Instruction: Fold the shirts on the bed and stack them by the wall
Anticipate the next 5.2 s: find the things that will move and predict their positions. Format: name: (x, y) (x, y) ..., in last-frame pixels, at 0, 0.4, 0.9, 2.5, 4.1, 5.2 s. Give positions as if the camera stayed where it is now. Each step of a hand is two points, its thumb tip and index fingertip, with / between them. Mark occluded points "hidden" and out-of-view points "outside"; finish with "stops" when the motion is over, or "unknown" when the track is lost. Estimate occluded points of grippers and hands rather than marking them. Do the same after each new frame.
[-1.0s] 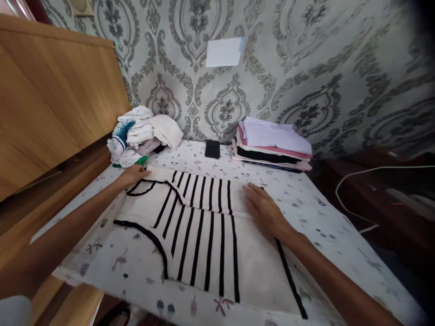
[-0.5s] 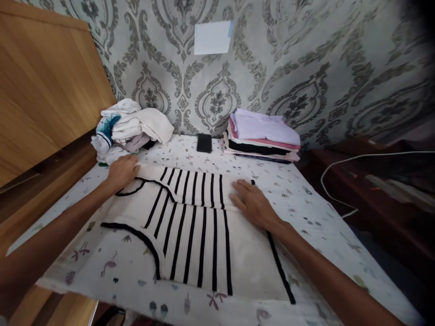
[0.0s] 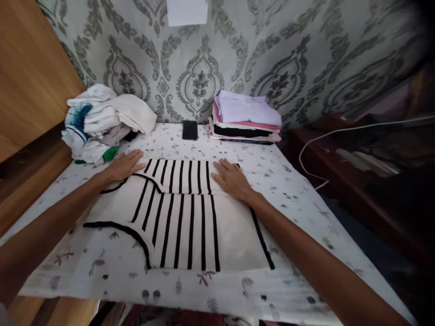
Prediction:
white tank top with black stripes: (184, 208) (183, 208) (183, 209) (183, 194) (181, 194) (179, 189)
left hand: (144, 165)/(144, 153) (181, 195)/(184, 175) (151, 241)/(169, 212) (159, 203)/(155, 204) unknown
right hand: (214, 174)/(214, 164) (220, 183)/(221, 170) (265, 258)/(255, 236) (246, 206)/(252, 212) (249, 197)/(240, 188) (235, 145)/(240, 148)

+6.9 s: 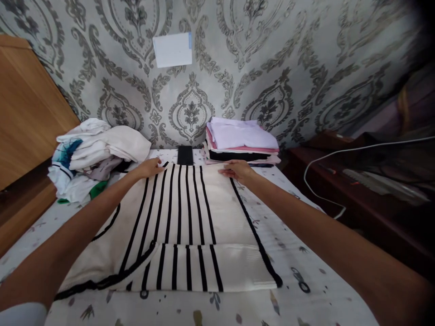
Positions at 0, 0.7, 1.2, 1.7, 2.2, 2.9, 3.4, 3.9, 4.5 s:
white tank top with black stripes: (175, 226) (170, 234) (167, 233) (176, 234) (174, 238) (172, 237) (173, 234) (172, 236) (169, 229)
left hand: (157, 169)/(157, 165) (158, 186)/(164, 182) (156, 207)/(164, 202) (137, 212)/(145, 208) (114, 185)/(117, 178) (119, 191)/(127, 191) (110, 187)/(118, 187) (129, 200)/(130, 186) (127, 199)/(125, 185)
right hand: (221, 169)/(224, 164) (235, 178)/(237, 177) (241, 207)/(237, 206) (224, 212)/(213, 208) (165, 210)/(156, 209) (142, 200)/(140, 202) (143, 197)/(141, 198) (135, 206)/(135, 194) (222, 198)/(221, 185)

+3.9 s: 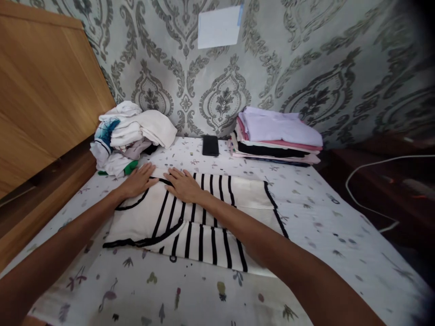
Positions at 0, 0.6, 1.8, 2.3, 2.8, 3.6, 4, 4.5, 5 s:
white tank top with black stripes: (195, 217) (193, 211) (201, 206) (202, 207) (203, 206) (198, 205) stops
left hand: (158, 179)/(157, 167) (155, 178)/(153, 166) (197, 204)/(190, 202) (195, 204)/(188, 199) (198, 203)/(187, 201) (195, 216)/(195, 195) (182, 200)/(189, 201) (182, 194)/(186, 199) (182, 192)/(186, 195)
right hand: (164, 185)/(163, 174) (250, 189)/(249, 177) (283, 215)/(282, 215) (296, 238)/(291, 219) (294, 236)/(281, 226) (255, 227)/(258, 201) (257, 226)/(272, 204) (269, 224)/(275, 208) (284, 214)/(279, 209)

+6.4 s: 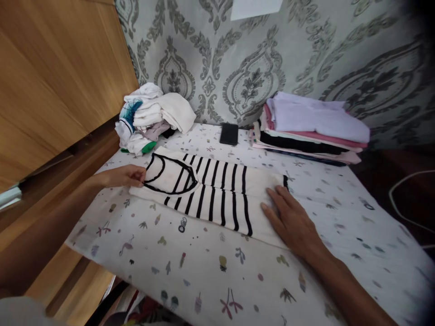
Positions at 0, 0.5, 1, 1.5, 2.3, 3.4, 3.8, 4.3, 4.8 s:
left hand: (146, 187)/(139, 184) (182, 168)/(178, 171) (193, 160)/(185, 166) (201, 165)/(190, 163) (205, 151)/(203, 153) (203, 178)/(197, 179) (198, 199)/(202, 189) (149, 190)/(146, 184) (146, 178)/(141, 177)
right hand: (264, 204)/(266, 189) (280, 187)/(276, 182) (291, 177)/(289, 184) (290, 182)/(287, 183) (292, 178)/(287, 180) (296, 205)/(295, 208) (246, 200)/(238, 198) (193, 190)/(185, 188) (192, 186)/(189, 187)

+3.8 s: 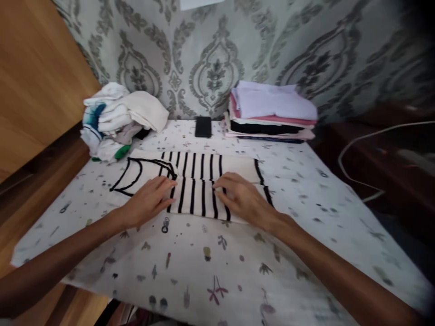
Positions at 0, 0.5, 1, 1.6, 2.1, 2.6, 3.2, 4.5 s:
left hand: (174, 198)/(178, 186) (124, 198)/(121, 192) (118, 186)/(114, 186) (130, 191)/(136, 188) (136, 149)/(141, 147) (133, 149)/(140, 151) (133, 151)/(143, 150) (169, 174)/(171, 174)
right hand: (218, 189)/(212, 189) (169, 189)/(162, 189) (169, 185)/(167, 187) (189, 190)/(180, 190) (249, 161)/(246, 162) (249, 162)/(246, 162) (251, 160)/(248, 158) (178, 169)/(174, 168)

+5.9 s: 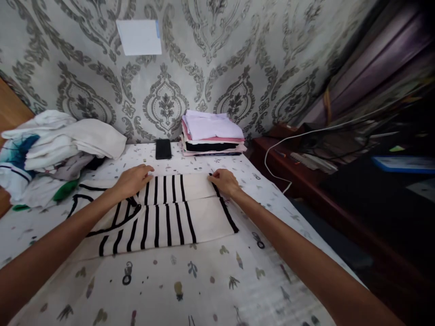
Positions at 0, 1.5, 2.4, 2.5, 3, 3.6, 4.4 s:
left hand: (151, 175)/(153, 172) (138, 206)/(135, 208) (147, 258)/(159, 227) (144, 259)/(151, 222) (110, 241)/(115, 212) (55, 243)/(49, 237) (185, 200)/(184, 174)
right hand: (210, 177)/(212, 180) (215, 201)/(216, 200) (168, 217)/(155, 211) (154, 223)/(139, 215) (142, 226)/(130, 217) (87, 187)/(76, 191) (220, 193)/(221, 194)

